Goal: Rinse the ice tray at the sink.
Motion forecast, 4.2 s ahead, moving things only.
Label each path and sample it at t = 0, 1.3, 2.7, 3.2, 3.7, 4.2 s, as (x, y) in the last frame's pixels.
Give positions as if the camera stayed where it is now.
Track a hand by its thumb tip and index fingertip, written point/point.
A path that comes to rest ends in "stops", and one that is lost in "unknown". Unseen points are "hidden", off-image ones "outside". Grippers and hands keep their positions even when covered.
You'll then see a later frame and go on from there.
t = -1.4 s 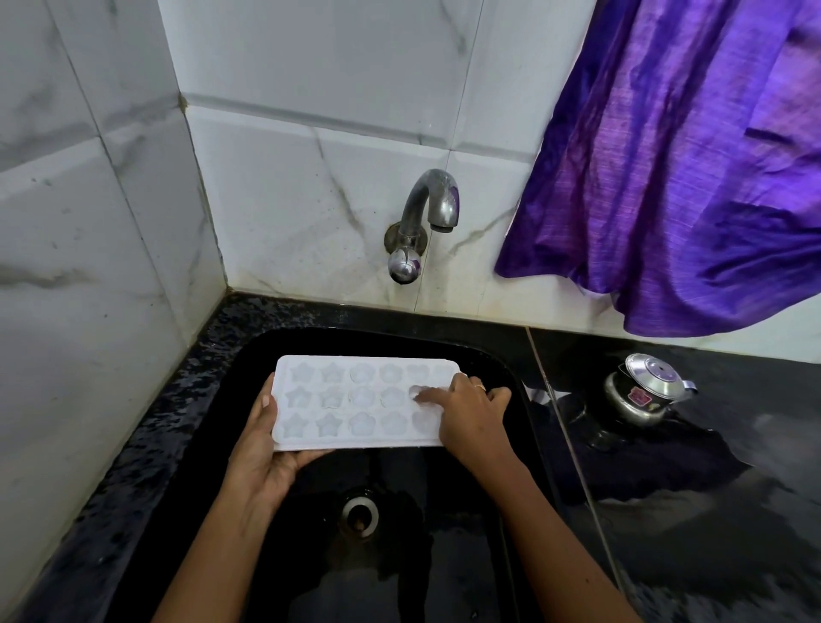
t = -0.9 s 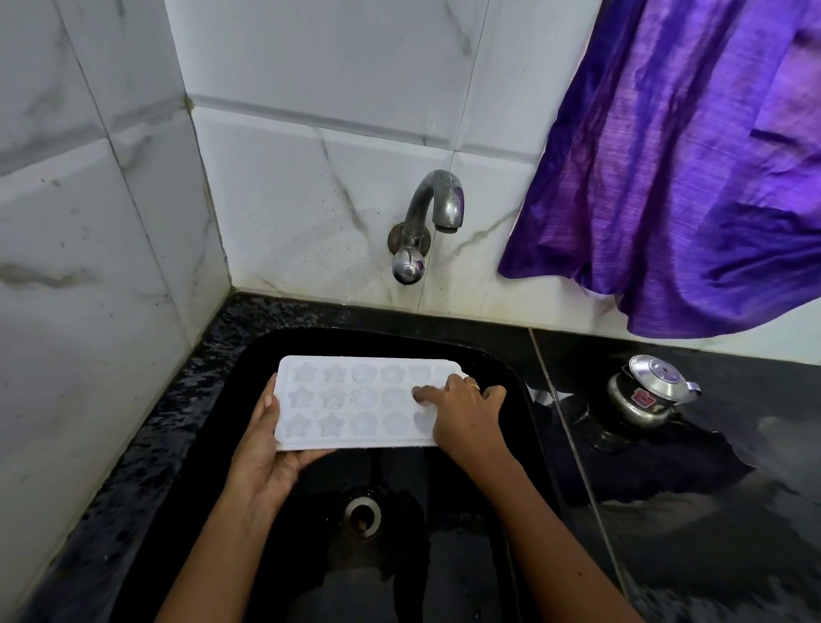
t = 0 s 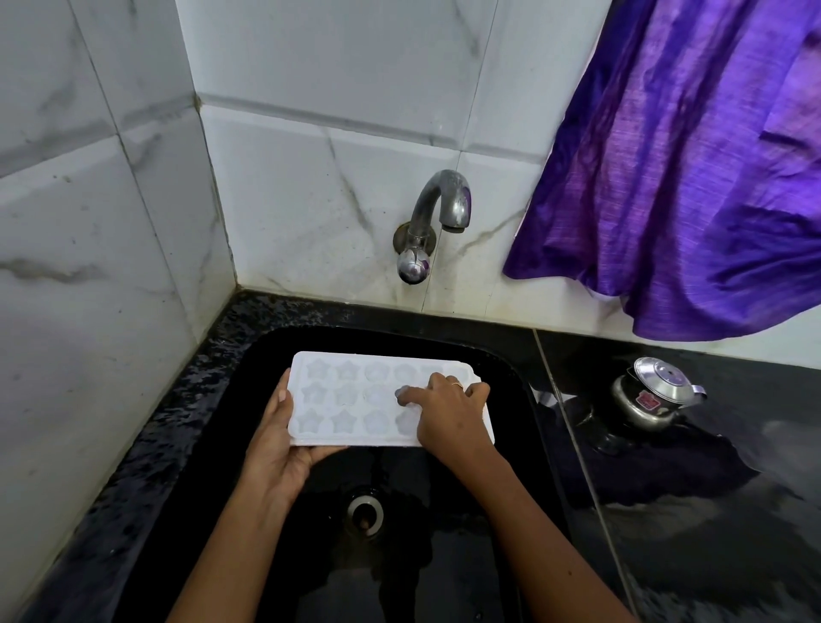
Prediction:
right hand: (435, 405)/(393, 387) (403, 396)/(366, 382) (378, 392)/(348, 379) (371, 393)/(332, 367) (341, 398)/(309, 381) (344, 396)/(309, 376)

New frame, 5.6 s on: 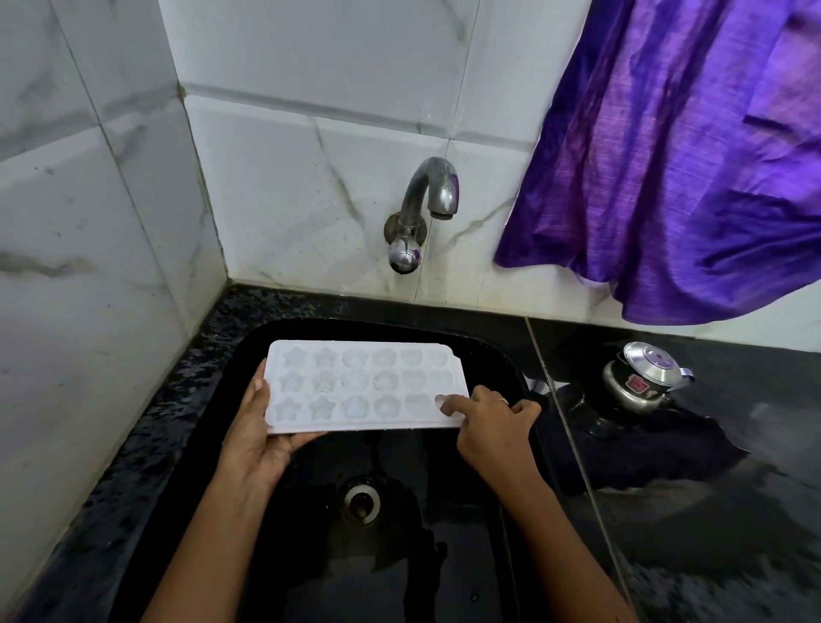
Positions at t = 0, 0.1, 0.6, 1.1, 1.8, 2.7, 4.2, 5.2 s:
white ice tray: (366, 385) (367, 385) (371, 385) (372, 384) (377, 385) (385, 382) (392, 385) (398, 386)
left hand: (274, 371)/(284, 352) (275, 372)/(284, 352) (276, 368)/(289, 349) (276, 369)/(289, 349) (280, 370)/(294, 352) (286, 368)/(300, 350) (293, 374)/(307, 353) (297, 377)/(309, 354)
right hand: (475, 414)/(435, 394) (477, 409)/(438, 389) (452, 415)/(411, 399) (454, 414)/(413, 399) (427, 415)/(386, 399) (402, 406)/(362, 387) (372, 417)/(332, 395) (338, 416)/(315, 395)

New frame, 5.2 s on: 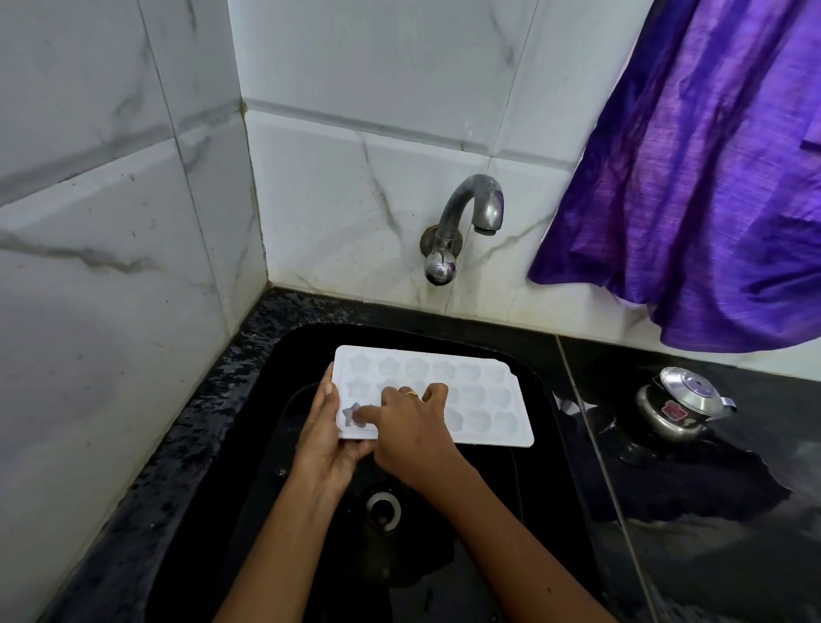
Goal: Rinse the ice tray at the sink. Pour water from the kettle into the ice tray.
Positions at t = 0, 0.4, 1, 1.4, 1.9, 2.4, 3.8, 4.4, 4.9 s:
white ice tray: (430, 396) (431, 396) (417, 397) (419, 400) (422, 398) (459, 423) (687, 506) stops
small steel kettle: (679, 405) (679, 405) (679, 405) (679, 405) (679, 405) (679, 405) (679, 405) (682, 402) (763, 419)
left hand: (333, 380)/(345, 359) (336, 380)/(347, 359) (327, 382)/(345, 378) (328, 390)/(343, 377) (333, 400)/(345, 387) (367, 413)/(378, 398) (590, 451)/(575, 436) (681, 398)/(665, 379) (748, 413)/(751, 393)
right hand: (372, 421)/(349, 398) (367, 423)/(349, 398) (508, 391)/(524, 378) (505, 419)/(507, 399) (510, 423)/(510, 413) (549, 434)/(561, 407) (776, 482)/(769, 470) (718, 401)/(723, 401) outside/(810, 406)

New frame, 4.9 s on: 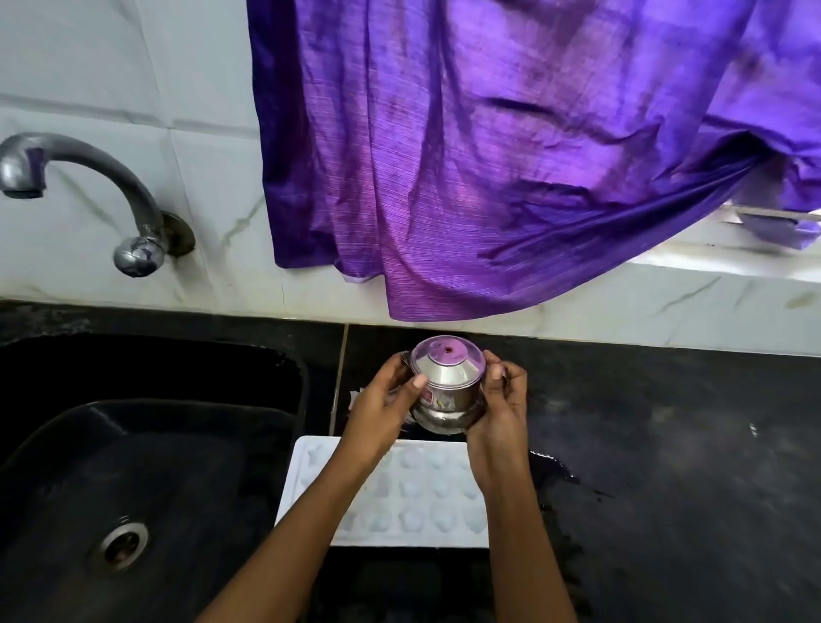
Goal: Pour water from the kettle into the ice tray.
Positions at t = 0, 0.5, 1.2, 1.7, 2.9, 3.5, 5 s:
small steel kettle: (446, 383) (503, 433) (525, 455) (525, 456) (519, 456) (507, 455) (475, 454)
left hand: (425, 378)/(429, 356) (355, 516)/(302, 425) (364, 549)/(297, 431) (362, 542)/(294, 432) (360, 531)/(291, 438) (362, 535)/(292, 438) (362, 559)/(294, 438)
right hand: (492, 363)/(485, 363) (546, 391)/(546, 408) (559, 407)/(564, 420) (554, 406)/(560, 418) (550, 405)/(562, 420) (532, 404)/(541, 417) (491, 400)/(504, 412)

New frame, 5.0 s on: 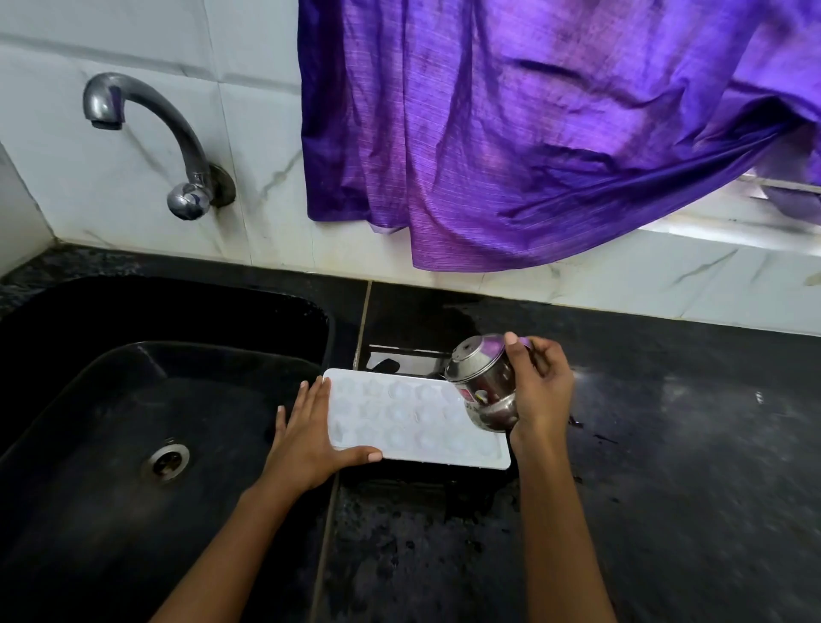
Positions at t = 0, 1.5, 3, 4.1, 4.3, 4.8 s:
small steel kettle: (488, 382) (484, 378) (459, 356) (437, 366) (432, 361) (431, 352)
right hand: (505, 333)/(516, 343) (506, 331)/(516, 339) (472, 305)/(484, 309) (451, 319)/(462, 323) (442, 314)/(452, 317) (440, 305)/(450, 307)

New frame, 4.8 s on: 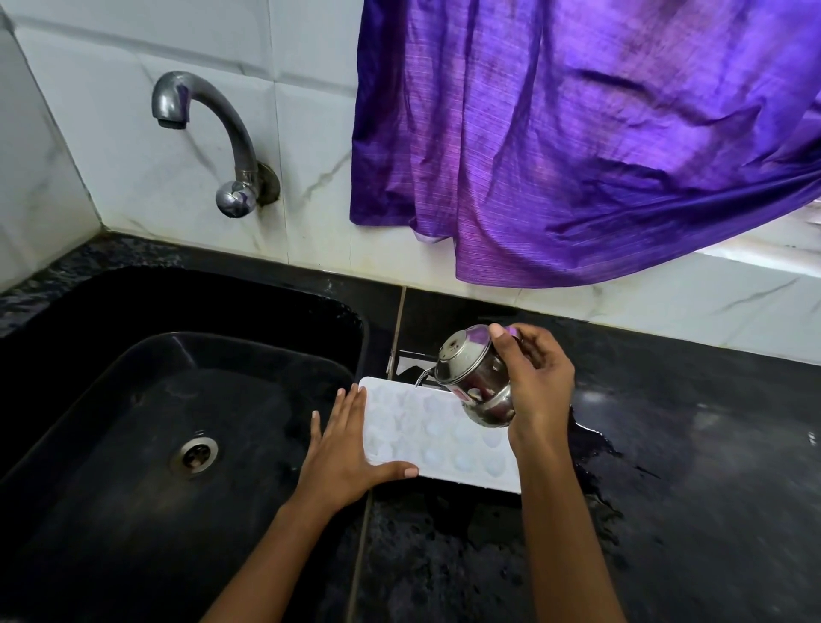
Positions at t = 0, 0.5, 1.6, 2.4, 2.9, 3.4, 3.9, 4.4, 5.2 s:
small steel kettle: (480, 374) (482, 378) (446, 371) (450, 367) (537, 393) (598, 435) (604, 441) stops
right hand: (493, 325)/(504, 328) (503, 331)/(513, 335) (453, 323)/(463, 323) (471, 317)/(482, 320) (567, 345)/(580, 352) (624, 384)/(640, 389) (624, 385)/(643, 388) (631, 381)/(651, 384) (634, 386)/(651, 391)

